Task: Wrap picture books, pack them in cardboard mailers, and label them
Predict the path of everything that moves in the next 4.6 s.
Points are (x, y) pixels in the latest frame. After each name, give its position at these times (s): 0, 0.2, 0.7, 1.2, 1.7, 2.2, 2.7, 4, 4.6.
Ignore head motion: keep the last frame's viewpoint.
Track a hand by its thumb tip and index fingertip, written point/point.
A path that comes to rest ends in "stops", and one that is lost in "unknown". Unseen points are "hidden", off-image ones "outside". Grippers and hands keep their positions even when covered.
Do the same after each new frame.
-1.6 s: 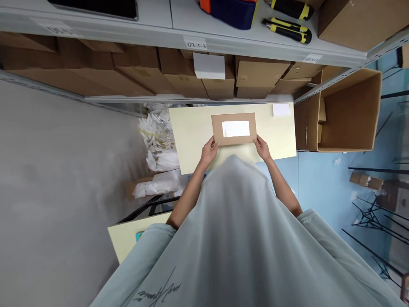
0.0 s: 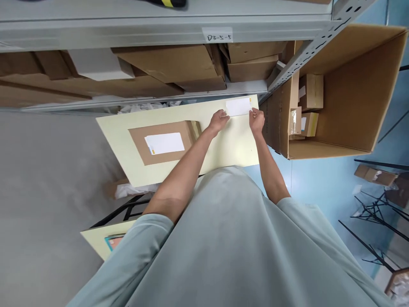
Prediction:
white label with yellow mark: (238, 107) (239, 106) (237, 106) (239, 107) (251, 105) (260, 101) (275, 103) (86, 190) (60, 200)
right hand: (251, 109)/(251, 109) (250, 110)/(250, 110) (250, 108)/(249, 111) (249, 105)/(251, 104) (258, 93)/(258, 97) (271, 95)/(269, 99) (288, 99)/(282, 105) (78, 215)/(92, 171) (59, 218)/(82, 176)

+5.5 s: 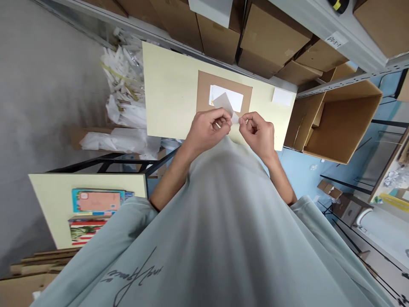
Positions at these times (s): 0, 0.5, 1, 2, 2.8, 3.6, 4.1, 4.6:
white label with yellow mark: (231, 114) (219, 120) (219, 128) (233, 103) (237, 114) (222, 114) (226, 110) (227, 98)
white label backing paper: (222, 103) (173, 99) hidden hidden hidden hidden hidden hidden
left hand: (231, 125)/(227, 125) (153, 96)/(153, 96) unknown
right hand: (238, 119)/(240, 124) (237, 122)/(240, 130) (229, 129)/(233, 137) (226, 120)/(225, 123) (256, 113)/(255, 116) (232, 135)/(229, 139) (244, 113)/(243, 116) (240, 98)/(243, 105)

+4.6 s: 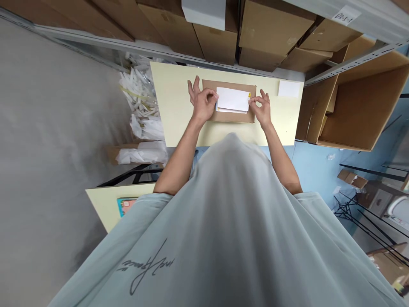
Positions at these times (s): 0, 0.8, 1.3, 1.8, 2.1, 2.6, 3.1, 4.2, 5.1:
left hand: (225, 96)/(212, 97) (222, 97)/(216, 100) (220, 99)/(215, 101) (220, 99)/(214, 101) (219, 99)/(214, 101) (224, 101)/(215, 99) (224, 89)/(221, 95) (236, 113)/(228, 99) (225, 96)/(244, 109)
right hand: (245, 98)/(249, 104) (243, 100)/(246, 106) (244, 101)/(245, 106) (243, 101)/(245, 106) (243, 102)/(244, 105) (242, 102)/(245, 104) (244, 93)/(244, 93) (238, 107)/(242, 96) (236, 108)/(237, 111)

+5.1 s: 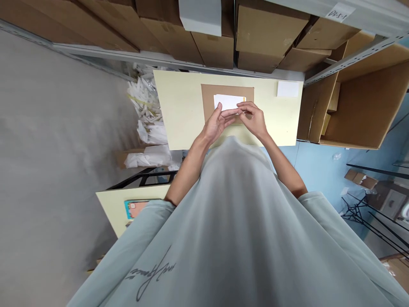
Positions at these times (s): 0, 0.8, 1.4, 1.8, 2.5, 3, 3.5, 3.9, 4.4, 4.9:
small taped cardboard box: (228, 103) (228, 103) (228, 103) (228, 103) (240, 124) (236, 125) (282, 122) (340, 107) (331, 115) (325, 89)
white label with yellow mark: (230, 103) (230, 103) (230, 103) (230, 103) hidden hidden hidden (379, 113) hidden hidden
left hand: (221, 98)/(242, 110) (224, 100)/(241, 110) (232, 110)/(226, 96) (211, 123)/(196, 110) (215, 127)/(215, 124) (219, 124)/(218, 122) (310, 121)/(303, 115) (391, 119)/(389, 113) (354, 104)/(357, 100) (353, 96)/(351, 95)
right hand: (234, 110)/(235, 112) (234, 109)/(233, 109) (239, 110)/(241, 97) (250, 126)/(261, 116) (262, 129)/(264, 124) (260, 138)/(261, 133) unknown

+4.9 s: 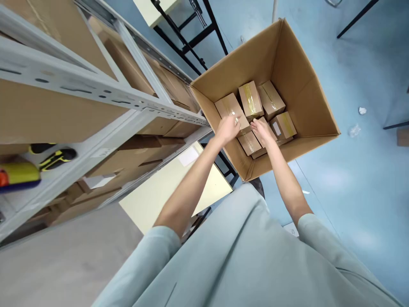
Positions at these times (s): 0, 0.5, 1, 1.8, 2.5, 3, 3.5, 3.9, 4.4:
small pink picture book: (156, 290) (156, 290) (156, 290) (156, 290) (158, 291) (159, 291) (135, 300) (113, 289) (106, 259)
left hand: (239, 121)/(242, 116) (202, 190)/(207, 183) outside outside (159, 300)/(161, 296) (158, 302)/(163, 295) outside/(141, 300) outside/(110, 296) (85, 286)/(95, 275)
right hand: (254, 119)/(251, 119) (233, 159)/(236, 155) outside/(134, 289) outside (160, 296)/(160, 290) (155, 302)/(156, 298) outside outside/(120, 291) (91, 277)/(113, 253)

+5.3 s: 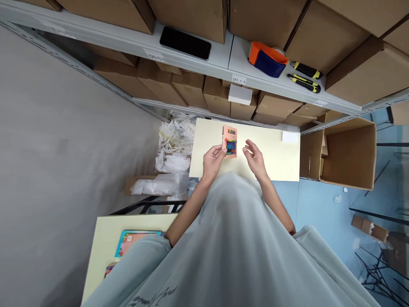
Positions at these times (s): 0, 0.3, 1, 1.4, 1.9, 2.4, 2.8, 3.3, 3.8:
small pink picture book: (229, 142) (231, 142) (211, 148) (216, 152) (217, 153) (217, 158) (219, 161) (226, 170) (220, 165)
left hand: (228, 149)/(226, 148) (234, 160)/(234, 152) (212, 159)/(216, 159) (206, 162)/(206, 153) (210, 161)/(210, 158) (208, 166)/(206, 156) (210, 169)/(209, 159) (230, 179)/(230, 168) (208, 166)/(209, 168)
right hand: (241, 147)/(244, 140) (232, 150)/(232, 142) (219, 157)/(225, 146) (222, 155)/(222, 152) (227, 159)/(230, 149) (220, 163)/(220, 158) (221, 164)/(224, 155) (223, 163)/(214, 165) (224, 165)/(225, 166)

